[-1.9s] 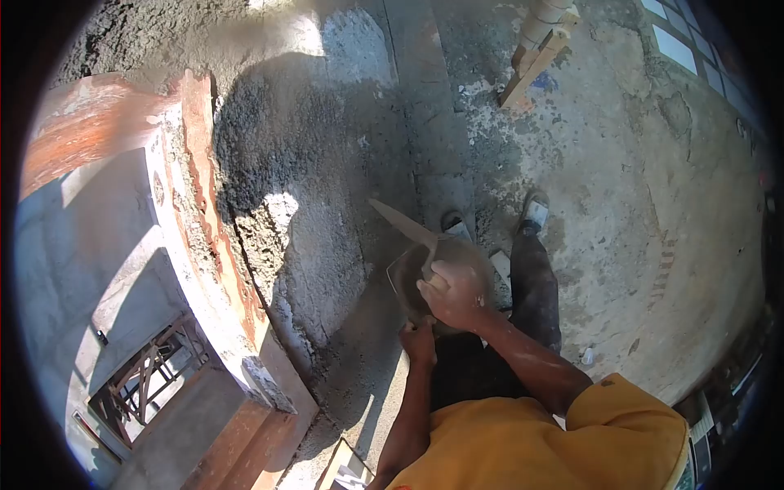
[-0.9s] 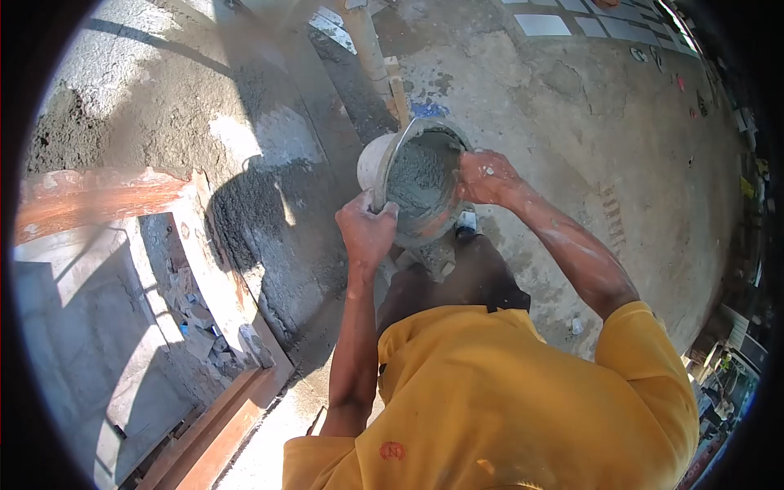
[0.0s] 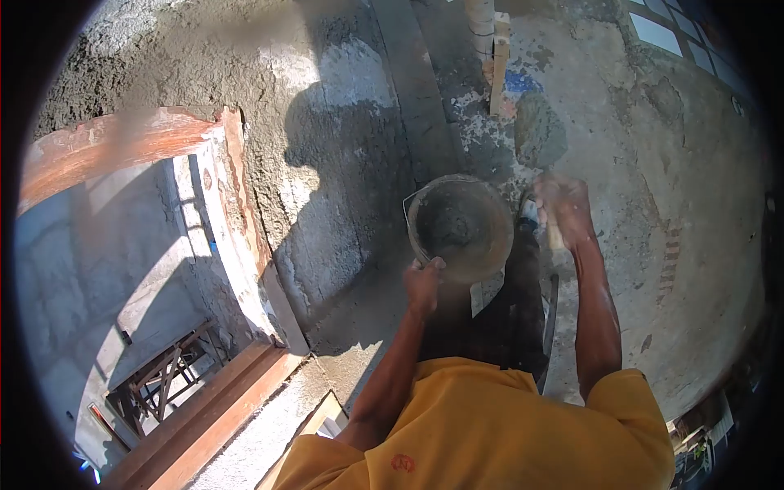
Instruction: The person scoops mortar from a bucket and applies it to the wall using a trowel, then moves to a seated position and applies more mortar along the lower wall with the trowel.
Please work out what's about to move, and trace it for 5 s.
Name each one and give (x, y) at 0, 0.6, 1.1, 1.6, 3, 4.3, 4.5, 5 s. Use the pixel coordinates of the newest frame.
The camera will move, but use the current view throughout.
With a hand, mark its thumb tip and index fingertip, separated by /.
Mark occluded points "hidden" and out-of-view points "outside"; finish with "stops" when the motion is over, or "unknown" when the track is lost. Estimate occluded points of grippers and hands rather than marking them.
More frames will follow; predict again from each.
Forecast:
pointed steel trowel with wooden handle: (541, 153) (444, 278) (521, 201) (495, 233) (465, 235) (486, 237) (520, 154) (368, 260)
mortar-stained bucket with orange patches inside: (459, 229) (424, 265) (499, 222) (515, 205) (480, 216) (479, 203) (432, 226) (416, 247)
left hand: (439, 260)/(440, 259) (412, 293)/(411, 289) (472, 247)/(466, 235) (471, 246)/(474, 231) (444, 249)/(438, 239) (443, 247)/(446, 236) (404, 262)/(404, 255) (398, 284)/(398, 276)
right hand: (539, 186)/(537, 189) (448, 309)/(456, 303) (520, 242)/(521, 235) (501, 253)/(510, 259) (486, 262)/(487, 258) (506, 268)/(493, 274) (518, 204)/(507, 197) (384, 310)/(395, 303)

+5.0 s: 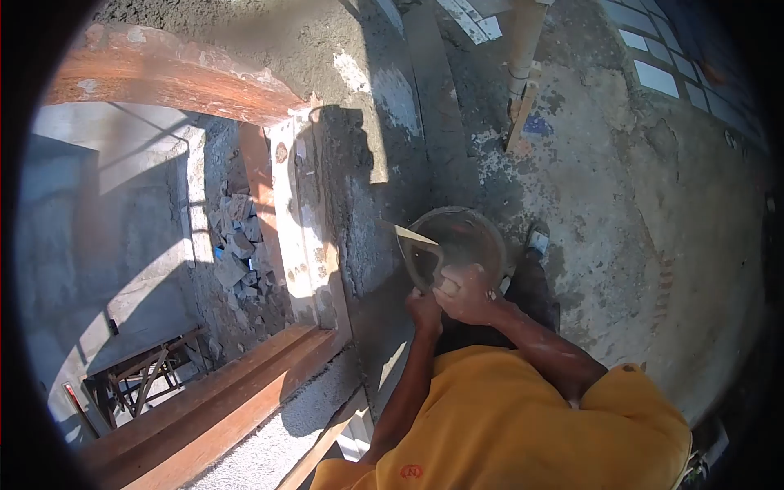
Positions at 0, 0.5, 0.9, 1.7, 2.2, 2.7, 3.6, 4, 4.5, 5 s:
pointed steel trowel with wooden handle: (429, 246) (551, 203) (596, 182) (575, 206) (505, 185) (419, 181) (606, 328) (595, 341) (629, 361) (624, 370)
mortar-stained bucket with orange patches inside: (453, 251) (533, 195) (580, 174) (567, 180) (464, 237) (463, 281) (564, 234) (585, 252) (601, 271) (574, 242)
left hand: (435, 283)/(434, 278) (515, 211)/(514, 201) (570, 182)/(572, 169) (550, 212)/(551, 191) (448, 257)/(448, 252) (446, 293)/(446, 292) (569, 242)/(563, 237) (597, 258)/(589, 251) (611, 275)/(607, 271) (581, 244)/(576, 241)
right hand: (439, 291)/(449, 287) (568, 244)/(570, 236) (595, 229)/(595, 228) (582, 231)/(582, 237) (517, 210)/(506, 212) (418, 211)/(427, 212) (590, 327)/(587, 330) (584, 338)/(580, 340) (619, 364)/(619, 367) (617, 369)/(618, 371)

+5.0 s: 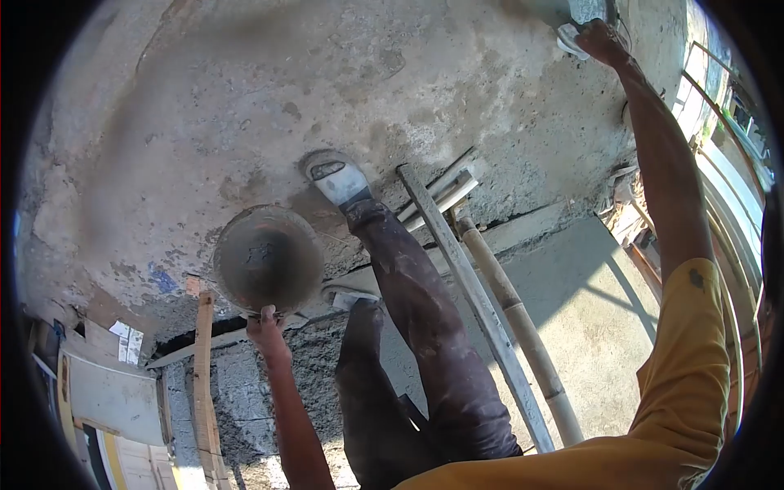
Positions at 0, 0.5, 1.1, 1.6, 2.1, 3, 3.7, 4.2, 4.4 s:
pointed steel trowel with wooden handle: (588, 12) (501, 21) (232, 227) (278, 253) (327, 278) (345, 294) (349, 309) (310, 317) (283, 323)
mortar-stained bucket with orange patches inside: (268, 258) (230, 310) (115, 291) (282, 55) (281, 68) stops
gray mortar bucket with wire handle: (595, 10) (510, 43) (261, 218) (242, 242) (242, 242) (242, 242) (241, 281) (265, 320) (269, 319)
left hand: (268, 306)/(267, 303) (241, 371)/(244, 365) (144, 386)/(148, 375) (233, 125)/(240, 122) (235, 280)/(236, 285) (278, 245)/(265, 241) (232, 319)/(238, 311) (261, 339)/(272, 333) (274, 344)/(281, 337)
right hand: (579, 35)/(584, 28) (527, 55)/(534, 47) (267, 251)/(264, 248) (283, 292)/(280, 280) (340, 310)/(344, 314) (357, 322)/(363, 319) (360, 332)/(366, 326) (340, 333)/(338, 324) (308, 329)/(302, 324)

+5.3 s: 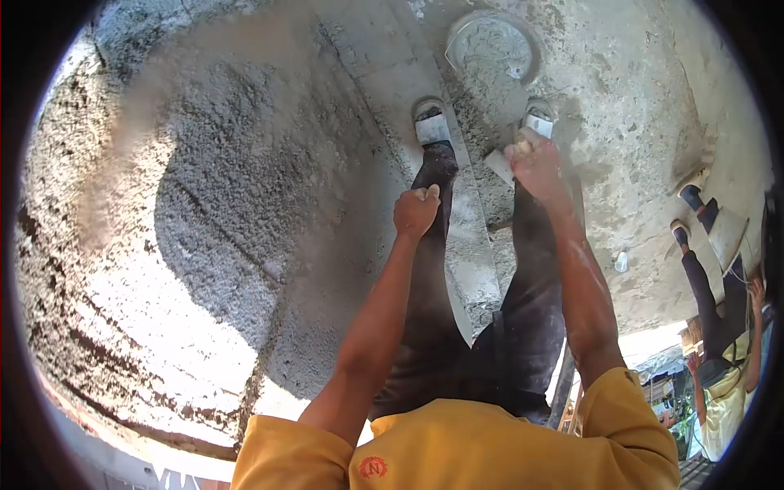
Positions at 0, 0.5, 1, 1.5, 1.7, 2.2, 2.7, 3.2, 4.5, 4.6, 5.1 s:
pointed steel trowel with wooden handle: (505, 108) (490, 200) (328, 319) (358, 194) (395, 188) (355, 143) (350, 228) (476, 129) (473, 108) (376, 127) (539, 64)
left hand: (436, 190)/(433, 199) (379, 373)/(392, 370) (426, 323)/(416, 311) (451, 289)/(422, 286) (451, 282)/(423, 278) (443, 279)/(423, 279) (442, 276)/(418, 276) (437, 275)/(417, 277) (436, 279)/(416, 280) (441, 280)/(420, 280) (434, 268)/(414, 271)
right hand: (510, 149)/(515, 144) (485, 264)/(488, 257) (348, 348)/(357, 337) (386, 228)/(391, 219) (403, 227)/(409, 225) (363, 174)/(369, 165) (366, 265)/(373, 267) (443, 163)/(447, 171) (443, 137)/(446, 138) (386, 151)/(394, 153) (537, 87)/(544, 89)

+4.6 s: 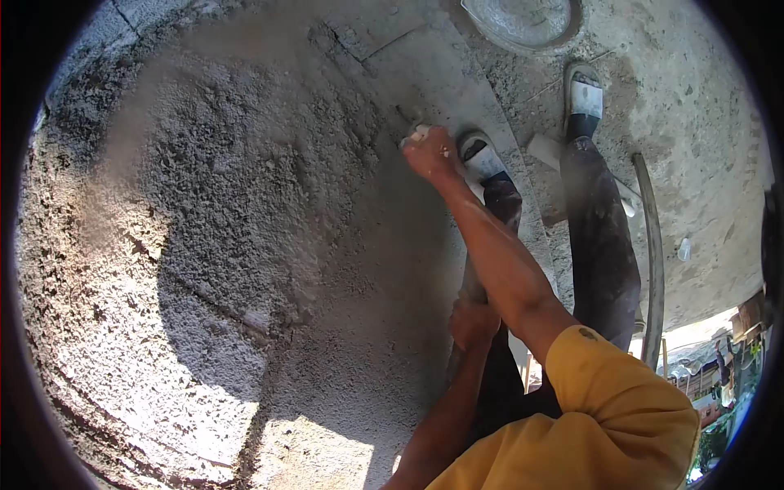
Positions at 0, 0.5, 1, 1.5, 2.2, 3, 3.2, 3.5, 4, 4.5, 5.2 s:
pointed steel trowel with wooden handle: (392, 110) (585, 5) (546, 16) outside (551, 8) (698, 346) (299, 341) (539, 240) (526, 17) (681, 43) (579, 89)
left hand: (495, 299)/(468, 299) (485, 287)/(460, 290) (478, 283)/(460, 285) (452, 405)/(459, 393) (472, 366)/(452, 354) (448, 416)/(444, 398) (445, 411)/(443, 394) (459, 399)/(456, 385) (458, 350)/(453, 340) (447, 400)/(447, 384) (455, 364)/(458, 351)
right hand: (409, 140)/(420, 141) (589, 34)/(598, 37) (559, 56)/(561, 65) (453, 156)/(484, 181) (556, 33)/(561, 32) (586, 413)/(610, 395) (336, 393)/(355, 397) (554, 278)/(569, 271) (552, 35)/(548, 29) (665, 184)/(660, 170) (614, 146)/(620, 145)

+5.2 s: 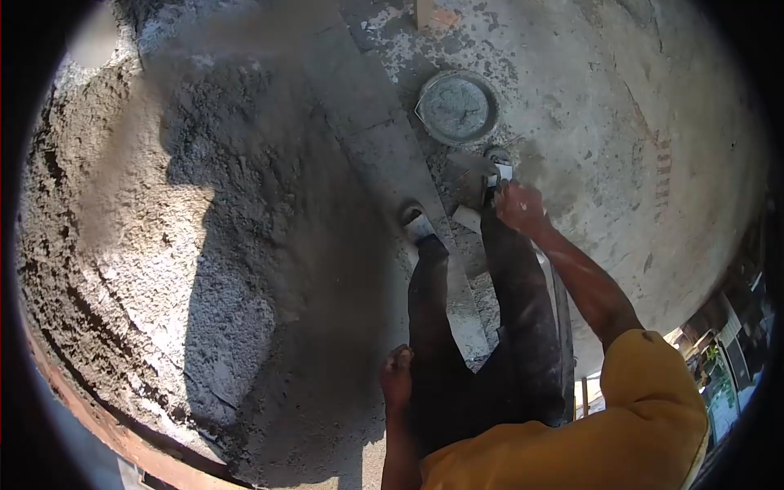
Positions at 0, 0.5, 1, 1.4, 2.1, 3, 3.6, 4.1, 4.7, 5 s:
pointed steel trowel with wooden handle: (479, 167) (466, 117) (506, 77) (306, 272) (510, 107) (533, 129) (477, 292) (282, 448) (318, 361) (316, 405)
gray mortar bucket with wire handle: (457, 107) (457, 107) (457, 107) (457, 107) (457, 107) (474, 122) (434, 282) (424, 337) (431, 329) (440, 325)
left hand: (405, 354)/(406, 347) (391, 333)/(388, 331) (406, 357)/(406, 348) (408, 360)/(408, 354) (462, 189)/(457, 188) (463, 150)/(454, 144) (422, 320)/(419, 321) (412, 370)/(409, 363) (427, 352)/(423, 353) (427, 355)/(423, 356)
right hand: (500, 197)/(504, 196) (482, 131)/(484, 125) (486, 134)/(489, 127) (342, 322)/(350, 313) (525, 143)/(520, 131) (545, 164)/(550, 157) (492, 336)/(493, 330) (318, 473)/(321, 462) (336, 399)/(339, 394) (363, 437)/(359, 430)

